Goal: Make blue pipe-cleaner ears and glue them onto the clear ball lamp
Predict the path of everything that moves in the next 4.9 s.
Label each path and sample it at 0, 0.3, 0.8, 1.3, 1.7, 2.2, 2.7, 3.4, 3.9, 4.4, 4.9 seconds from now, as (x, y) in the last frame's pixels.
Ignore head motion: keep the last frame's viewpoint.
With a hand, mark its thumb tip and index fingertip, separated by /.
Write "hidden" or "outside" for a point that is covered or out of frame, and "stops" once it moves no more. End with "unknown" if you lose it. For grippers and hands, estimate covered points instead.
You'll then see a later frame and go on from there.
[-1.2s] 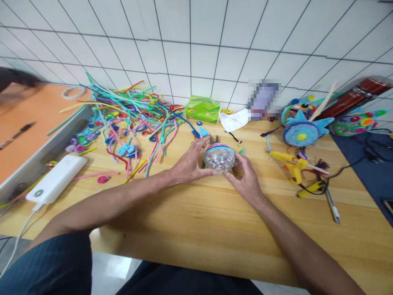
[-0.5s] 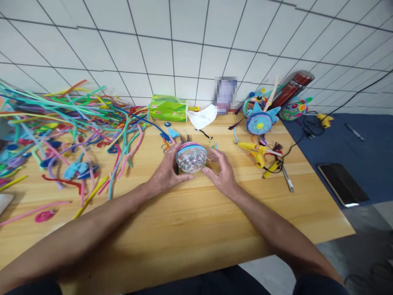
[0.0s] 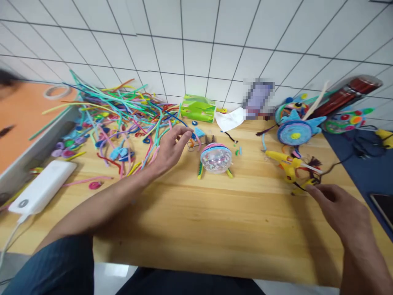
blue triangular pipe-cleaner ear: (199, 131) (199, 131) (200, 126) (231, 148) (227, 146) (230, 144) (230, 145) (231, 145) (231, 145) (233, 143) (238, 140)
left hand: (191, 133)/(194, 134) (194, 130)/(198, 127) (198, 125)/(197, 125) (229, 142)/(234, 136) (231, 143)/(232, 129) (220, 174)/(218, 136) (218, 172)/(216, 138) (214, 176)/(212, 139) (214, 175)/(214, 139) (214, 174)/(215, 140) (215, 154)/(209, 140)
right hand: (305, 186)/(311, 191) (295, 175)/(301, 173) (300, 184)/(306, 183) (250, 151)/(248, 144) (232, 147)/(231, 147) (231, 150)/(233, 151) (230, 150)/(235, 153) (230, 150)/(236, 153) (230, 150)/(236, 154) (230, 148)/(237, 151) (233, 147)/(235, 146)

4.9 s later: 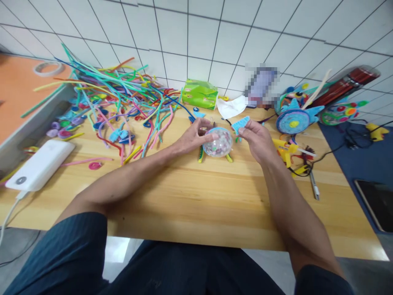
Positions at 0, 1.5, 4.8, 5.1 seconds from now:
blue triangular pipe-cleaner ear: (240, 125) (232, 130) (208, 129) (209, 130)
left hand: (218, 137)/(211, 125) (217, 160)/(218, 129) (212, 136)/(199, 138) (209, 130)/(201, 137)
right hand: (235, 130)/(236, 131) (231, 134)/(238, 137) (231, 148)/(231, 141) (229, 149)/(229, 141)

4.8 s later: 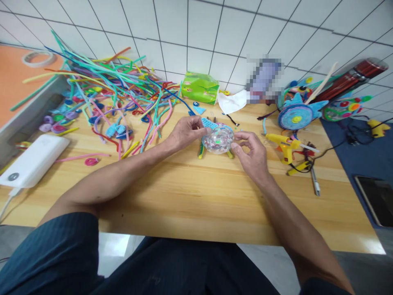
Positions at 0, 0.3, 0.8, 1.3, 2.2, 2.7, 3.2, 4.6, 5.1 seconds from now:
blue triangular pipe-cleaner ear: (209, 124) (210, 124) (210, 125) (221, 139) (235, 131) (240, 134) (243, 134) (223, 119) (226, 121)
blue triangular pipe-cleaner ear: (200, 110) (200, 110) (200, 110) (200, 110) (200, 110) (200, 110) (204, 104) (217, 120) (217, 121)
left hand: (213, 131)/(200, 133) (210, 124)/(202, 131) (210, 127)/(199, 132) (226, 141)/(211, 145) (221, 138)/(218, 136) (193, 104)/(194, 108) (201, 108)/(201, 105) (217, 119)/(211, 122) (214, 122)/(214, 120)
right hand: (232, 144)/(232, 136) (230, 144)/(230, 136) (230, 144)/(230, 137) (227, 150)/(227, 138) (236, 135)/(238, 137) (242, 133)/(244, 140) (244, 135)/(246, 140) (224, 122)/(227, 124) (229, 123)/(230, 125)

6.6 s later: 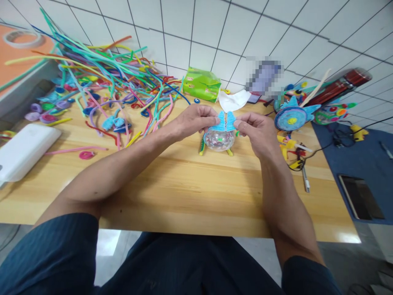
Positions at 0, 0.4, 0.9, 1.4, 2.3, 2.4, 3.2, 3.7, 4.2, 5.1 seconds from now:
blue triangular pipe-cleaner ear: (220, 122) (221, 123) (221, 123) (220, 121) (222, 118) (223, 119) (216, 118) (214, 121) stops
left hand: (218, 123)/(216, 126) (220, 124)/(216, 128) (220, 123)/(215, 126) (218, 121)/(216, 120) (221, 122)/(219, 123) (222, 122)/(220, 122) (211, 122)/(210, 118) (206, 127)/(207, 122) stops
right hand: (233, 123)/(234, 125) (231, 125)/(232, 128) (231, 125)/(233, 126) (231, 122)/(235, 122) (219, 133)/(224, 124) (223, 131)/(226, 123) (235, 124)/(237, 124) (233, 127)/(240, 130) (232, 127)/(240, 131) (228, 125)/(239, 131)

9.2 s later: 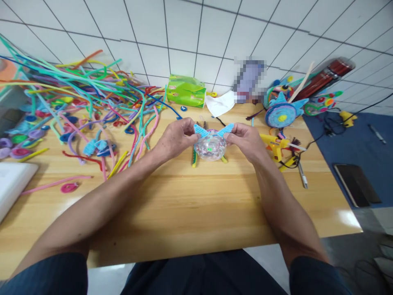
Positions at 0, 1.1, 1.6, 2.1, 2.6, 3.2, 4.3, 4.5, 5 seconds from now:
blue triangular pipe-cleaner ear: (226, 130) (240, 150) stops
blue triangular pipe-cleaner ear: (201, 131) (200, 123) (196, 116) (223, 119) (223, 128) (223, 131) (221, 137) (221, 130) (209, 112)
yellow hot glue gun: (276, 144) (272, 141) (270, 120) (284, 96) (270, 103) (268, 105) (266, 108) (281, 102) (283, 107)
left hand: (199, 137)/(193, 136) (205, 128)/(195, 126) (201, 118)/(192, 117) (233, 120)/(222, 123) (239, 129)/(218, 130) (239, 135)/(222, 131) (240, 140)/(228, 137) (238, 132)/(220, 130) (222, 110)/(210, 111)
right hand: (222, 136)/(227, 137) (265, 149)/(274, 153) (257, 134)/(260, 136) (243, 119)/(242, 115) (229, 129)/(236, 128) (226, 132)/(233, 129) (224, 132)/(233, 134) (246, 117)/(240, 122) (265, 122)/(253, 121)

